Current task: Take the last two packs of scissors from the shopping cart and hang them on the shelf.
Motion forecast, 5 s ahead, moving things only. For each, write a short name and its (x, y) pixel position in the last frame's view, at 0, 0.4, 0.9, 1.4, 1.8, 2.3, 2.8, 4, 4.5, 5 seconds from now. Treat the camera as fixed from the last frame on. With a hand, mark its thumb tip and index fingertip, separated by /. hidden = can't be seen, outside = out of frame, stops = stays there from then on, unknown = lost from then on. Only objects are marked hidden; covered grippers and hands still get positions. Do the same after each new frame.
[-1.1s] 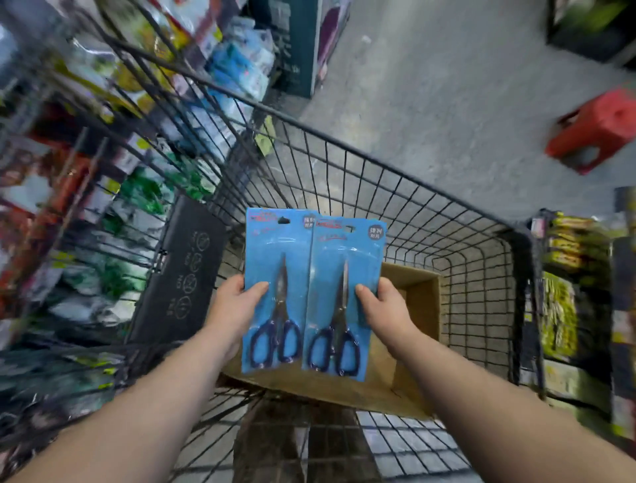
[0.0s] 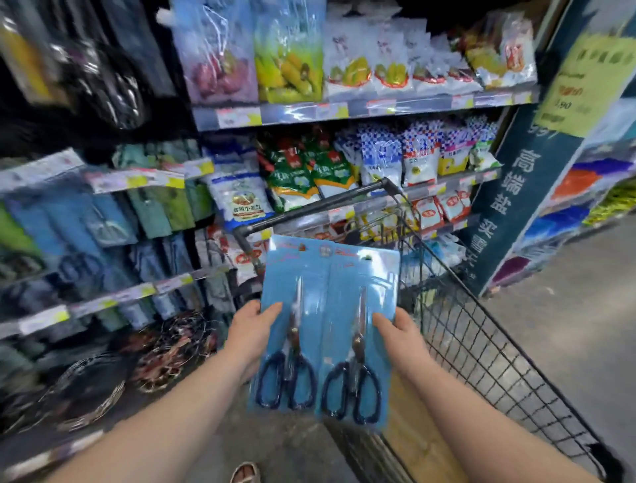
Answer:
blue pack of scissors: (293, 325) (147, 335) outside outside outside outside outside (54, 258) (68, 247) (65, 244)
blue pack of scissors: (359, 337) (221, 326) (26, 311) (31, 285) (49, 269) (63, 251) (61, 247) hidden hidden hidden
left hand: (280, 303)/(282, 308) (128, 319)/(135, 324) outside outside outside outside outside (25, 243)/(32, 252) (40, 235)/(43, 240) (36, 234)/(31, 239)
right hand: (374, 312)/(374, 322) (235, 295)/(237, 304) (40, 280)/(50, 286) (43, 259)/(53, 265) (55, 247)/(70, 250) (67, 237)/(84, 240) (64, 239)/(92, 232) (62, 239)/(70, 243) (75, 227)/(86, 232) (70, 236)/(91, 232)

